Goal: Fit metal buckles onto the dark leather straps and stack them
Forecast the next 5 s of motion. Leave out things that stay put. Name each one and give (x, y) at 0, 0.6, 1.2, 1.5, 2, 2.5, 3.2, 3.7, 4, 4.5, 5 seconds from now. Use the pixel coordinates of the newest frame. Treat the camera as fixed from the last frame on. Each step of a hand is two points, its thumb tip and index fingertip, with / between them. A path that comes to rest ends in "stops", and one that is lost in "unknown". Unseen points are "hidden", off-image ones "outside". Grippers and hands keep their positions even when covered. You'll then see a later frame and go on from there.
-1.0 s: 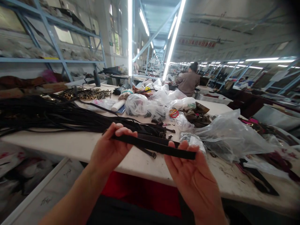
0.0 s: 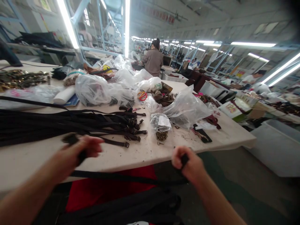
dark leather strap: (129, 178) (135, 174) (135, 184) (130, 188) (141, 185) (81, 173) (77, 173) (75, 175) (76, 172) (80, 170) (85, 170)
small metal buckle: hidden (164, 138) (159, 139) (150, 141) (148, 171) hidden hidden hidden hidden hidden hidden
right hand: (182, 149)/(178, 159) (163, 138)/(164, 141) (160, 138)/(158, 136) (152, 146)/(150, 145) (153, 146)/(147, 148) (140, 152)/(141, 161) (137, 154)/(140, 164) (137, 151)/(135, 155) (140, 154)/(136, 155) (140, 162)/(135, 165) (147, 160)/(142, 156)

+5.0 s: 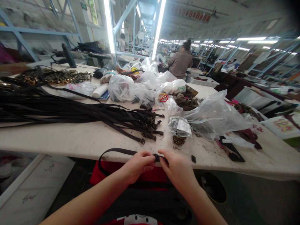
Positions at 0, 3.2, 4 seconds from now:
dark leather strap: hidden (126, 121) (112, 130)
left hand: (156, 159)/(152, 159) (134, 123)/(134, 121) (135, 145)/(134, 142)

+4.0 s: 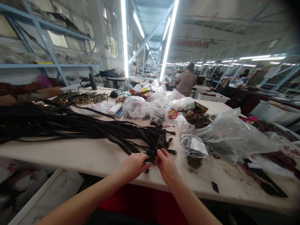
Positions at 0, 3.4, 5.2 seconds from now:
dark leather strap: (129, 147) (152, 208) hidden
left hand: (150, 164)/(149, 161) (126, 139)/(130, 142) unknown
right hand: (156, 149)/(157, 150) (270, 210)/(246, 192) unknown

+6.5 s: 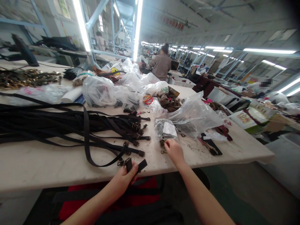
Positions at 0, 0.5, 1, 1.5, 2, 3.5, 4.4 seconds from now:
dark leather strap: (129, 191) (134, 196) (131, 205) (130, 206) (133, 209) (88, 196) (77, 179)
small metal buckle: (164, 144) (149, 160) (144, 179) (140, 179) (140, 185) hidden hidden
left hand: (139, 164)/(135, 176) (142, 164)/(141, 175) (140, 175)/(134, 191) (138, 177)/(136, 185) (138, 173)/(142, 168) (158, 186)/(150, 184) (136, 176)/(130, 169)
right hand: (165, 144)/(165, 145) (152, 161)/(153, 161) (147, 179)/(148, 181) (142, 188)/(142, 184) (149, 179)/(144, 180) outside (146, 183)/(145, 175)

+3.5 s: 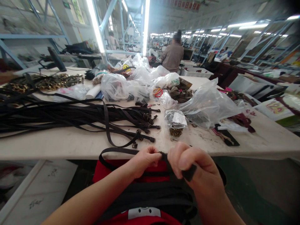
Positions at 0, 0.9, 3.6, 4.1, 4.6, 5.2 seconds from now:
dark leather strap: (115, 151) (105, 148) hidden hidden hidden (104, 158)
red and yellow scissors: (158, 92) (158, 92) hidden hidden (158, 110) (121, 146)
left hand: (165, 156)/(159, 156) (147, 149)/(142, 145) unknown
right hand: (175, 161)/(166, 165) (155, 156)/(155, 151) unknown

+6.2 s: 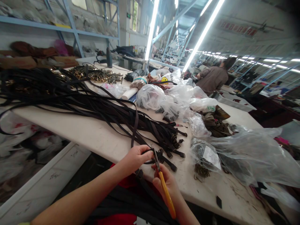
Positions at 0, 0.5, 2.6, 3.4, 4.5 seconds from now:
dark leather strap: (143, 182) (147, 184) (131, 224) (141, 207) hidden
red and yellow scissors: (161, 176) (163, 177) (194, 121) stops
left hand: (154, 153)/(154, 157) (159, 157)/(160, 161) (62, 208)/(57, 203) (110, 198)/(117, 184) (171, 149)/(170, 156)
right hand: (154, 178)/(152, 169) (156, 179)/(155, 170) outside outside/(172, 217) (177, 156)/(165, 157)

